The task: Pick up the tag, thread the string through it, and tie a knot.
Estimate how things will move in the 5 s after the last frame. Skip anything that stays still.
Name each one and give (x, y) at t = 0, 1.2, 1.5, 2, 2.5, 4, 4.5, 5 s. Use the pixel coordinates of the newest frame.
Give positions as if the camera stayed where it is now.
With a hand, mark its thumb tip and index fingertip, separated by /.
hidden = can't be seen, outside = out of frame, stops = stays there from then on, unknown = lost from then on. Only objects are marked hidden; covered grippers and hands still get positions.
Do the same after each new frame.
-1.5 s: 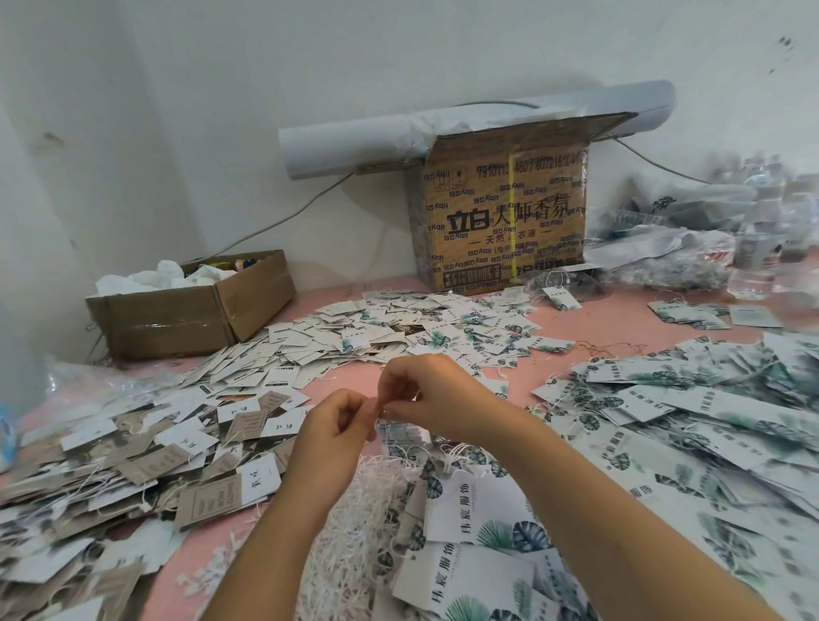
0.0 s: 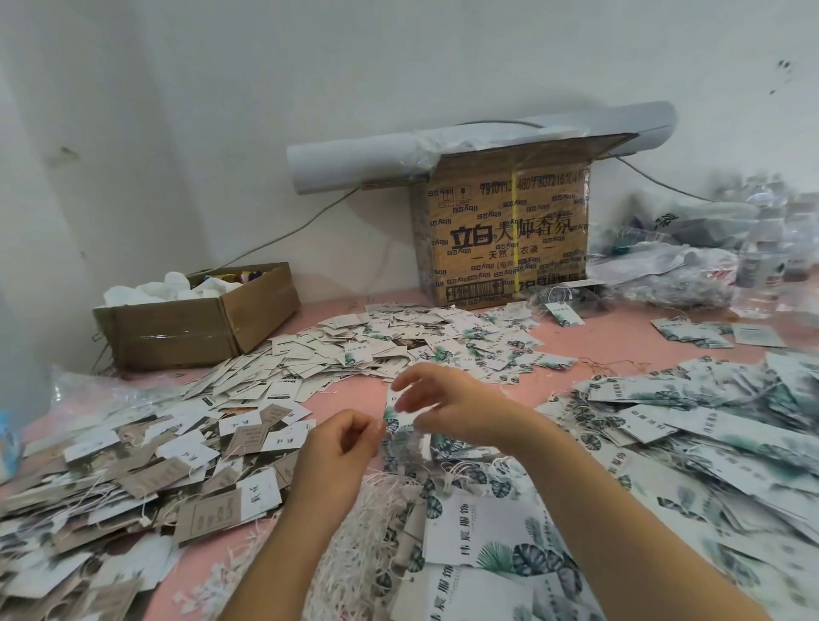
white leaf-print paper tag: (398, 410) (398, 412) (397, 411) (385, 406) (399, 413) (403, 426) (408, 417) (408, 408)
left hand: (381, 417)/(386, 435) (397, 455)/(379, 409) (395, 447)/(381, 410) (368, 436)/(376, 440) (384, 437)/(385, 446) (382, 453)/(395, 452) (415, 456)/(421, 450) (412, 438)/(400, 405)
right hand: (414, 423)/(390, 395) (415, 401)/(408, 403) (407, 391)/(405, 397) (380, 419)/(384, 415) (394, 425)/(416, 405) (385, 424)/(425, 415) (398, 431)/(443, 431) (392, 424)/(433, 445)

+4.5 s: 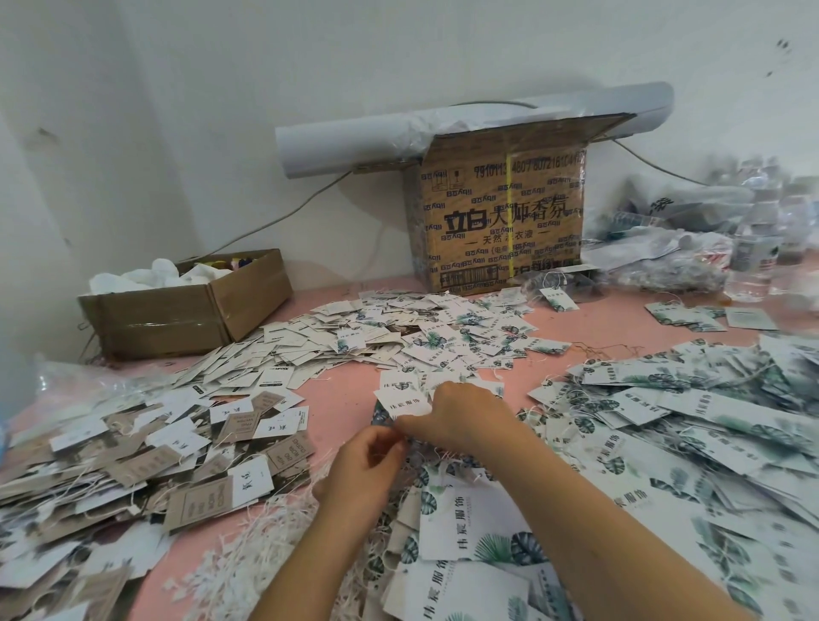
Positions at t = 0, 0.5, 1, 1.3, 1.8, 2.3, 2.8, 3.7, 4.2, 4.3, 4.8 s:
white leaf-print paper tag: (401, 402) (399, 392) (396, 413) (382, 409) (393, 392) (391, 391) (360, 407) (357, 420) (358, 418) (359, 418) (372, 420)
translucent leaf-print tag: hidden hidden hidden hidden hidden hidden hidden (454, 406) (420, 348) (392, 364) (369, 404)
left hand: (408, 441)/(415, 435) (405, 423)/(393, 390) (407, 433)/(372, 392) (375, 428)/(376, 421) (373, 421)/(392, 409) (357, 401)/(376, 396) (349, 400)/(354, 434) (347, 412)/(357, 437) (347, 409)/(353, 440) (345, 401)/(351, 437) (356, 370)/(359, 396)
right hand: (391, 417)/(437, 416) (385, 409)/(427, 430) (387, 399)/(433, 420) (396, 391)/(444, 412) (381, 408)/(436, 418) (373, 414)/(434, 426) (390, 393)/(412, 409) (439, 419)/(477, 413) (432, 362)/(444, 378) (410, 382)/(429, 394) (386, 407)/(406, 419)

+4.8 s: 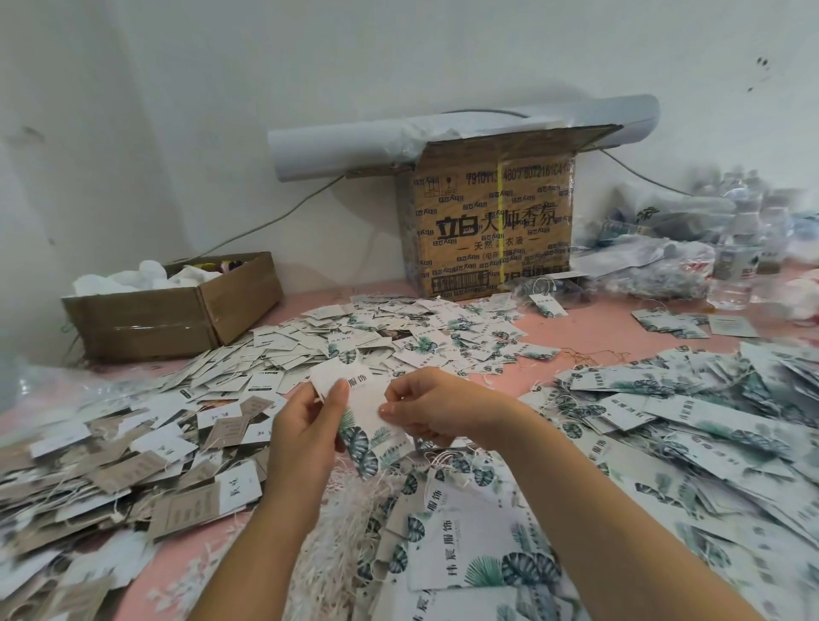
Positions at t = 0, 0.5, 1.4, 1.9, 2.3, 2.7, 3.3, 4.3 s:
white leaf-print paper tag: (362, 425) (353, 410) (372, 406) (382, 411) (388, 406) (361, 406) (339, 434) (401, 458)
translucent leaf-print tag: (360, 410) (353, 408) (372, 403) (382, 409) (390, 406) (363, 406) (340, 434) (402, 458)
thin white string: hidden (377, 342) (377, 337) (376, 343) (358, 351) (357, 350) (370, 340) (383, 372)
left hand: (347, 375)/(350, 401) (333, 368)/(349, 367) (364, 362)/(373, 347) (371, 361)/(380, 348) (358, 357)/(376, 355) (335, 355)/(347, 351) (311, 357)/(315, 351) (379, 360)/(366, 343)
right hand: (377, 412)/(397, 424) (380, 343)/(376, 345) (379, 330)/(371, 335) (377, 337)/(375, 345) (364, 345)/(362, 350) (367, 348)/(373, 360) (425, 323)/(425, 320) (367, 352)/(374, 357)

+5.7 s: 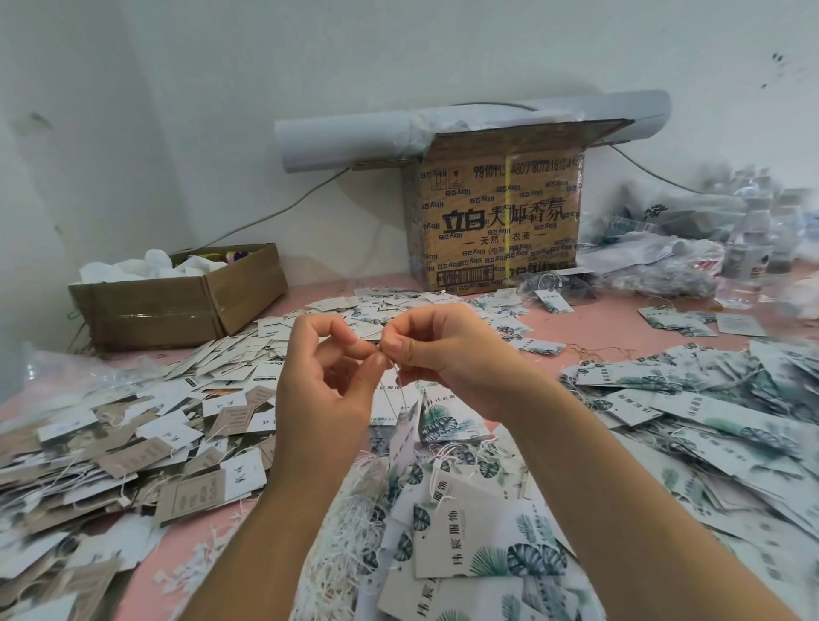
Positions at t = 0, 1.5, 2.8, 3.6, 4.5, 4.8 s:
white leaf-print paper tag: (404, 442) (395, 382) (486, 471) stops
translucent leaf-print tag: (406, 442) (395, 381) (486, 471) stops
thin white string: (388, 368) (392, 340) hidden hidden hidden hidden
thin white string: hidden hidden (390, 455) (387, 394) (387, 409) (398, 413)
left hand: (383, 355)/(355, 340) (377, 368)/(351, 337) (390, 452)/(393, 457) (397, 398)/(395, 382) (381, 400)/(390, 409) (393, 406)/(406, 410)
right hand: (375, 346)/(380, 354) (394, 347)/(383, 367) (486, 423)/(500, 428) (390, 387)/(386, 389) (493, 402)/(497, 401) (403, 438)/(381, 391)

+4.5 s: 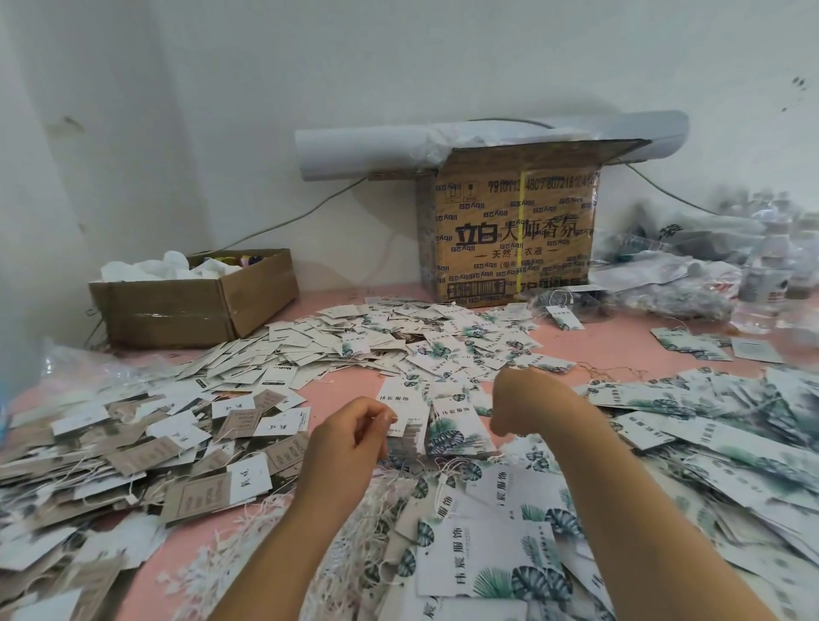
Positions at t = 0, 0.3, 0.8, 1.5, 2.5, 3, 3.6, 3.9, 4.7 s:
white leaf-print paper tag: (402, 405) (402, 405) (394, 409) (379, 405) (375, 418) (372, 415) (364, 400) (391, 421) (386, 436)
translucent leaf-print tag: (457, 424) hidden hidden hidden (452, 415) (450, 412) (400, 387) (390, 392) (383, 431)
thin white string: (394, 420) (406, 425) hidden hidden hidden hidden hidden hidden (410, 394)
left hand: (389, 410)/(398, 421) (401, 418)/(413, 422) (376, 424)/(359, 392) (352, 419)/(363, 407) (352, 432)/(362, 419) (363, 430)/(363, 420) (382, 420)/(375, 399) (388, 427)/(396, 416) (363, 402)/(375, 400)
right hand: (501, 418)/(505, 417) (409, 450)/(389, 401) (405, 432)/(406, 382) (388, 419)/(365, 402) (440, 428)/(481, 431) (457, 411)/(480, 404) (416, 383)/(427, 404) (411, 381)/(413, 400) (411, 376)/(409, 397)

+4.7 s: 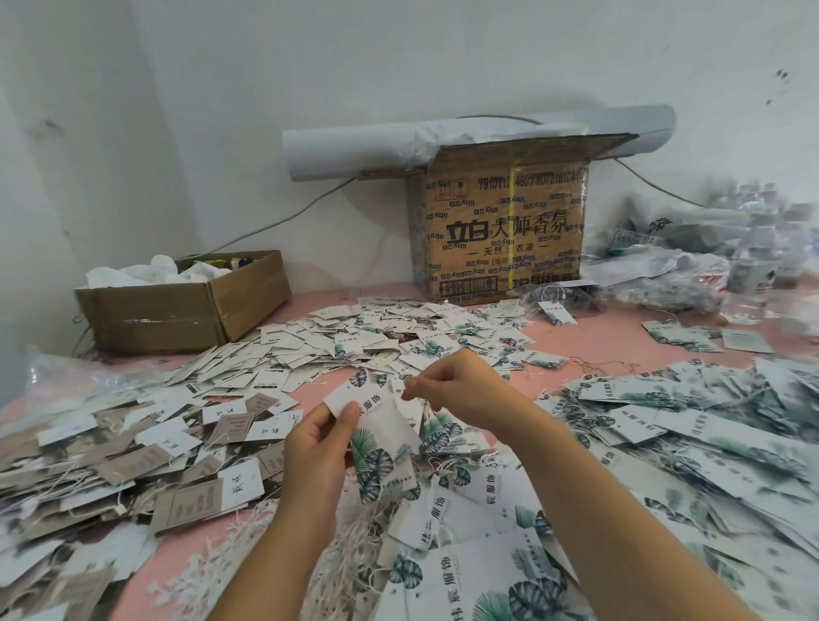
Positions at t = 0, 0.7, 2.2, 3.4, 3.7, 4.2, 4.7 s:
white leaf-print paper tag: (375, 438) (388, 438) (395, 437) (391, 417) (386, 419) (372, 438) (354, 445)
translucent leaf-print tag: (375, 433) (388, 436) (397, 434) (394, 416) (388, 419) (373, 438) (357, 445)
thin white string: (402, 394) (390, 383) (387, 381) (368, 374) (362, 389) (360, 387) (371, 361)
left hand: (355, 404)/(367, 402) (372, 406)/(369, 390) (382, 394)/(388, 367) (367, 396)/(371, 380) (365, 395)/(370, 391) (329, 379)/(353, 382) (314, 376)/(318, 376)
right hand: (402, 376)/(400, 397) (389, 383)/(390, 394) (391, 373)/(383, 380) (370, 379)/(364, 384) (363, 385)/(361, 391) (379, 383)/(391, 393) (431, 351)/(418, 353)

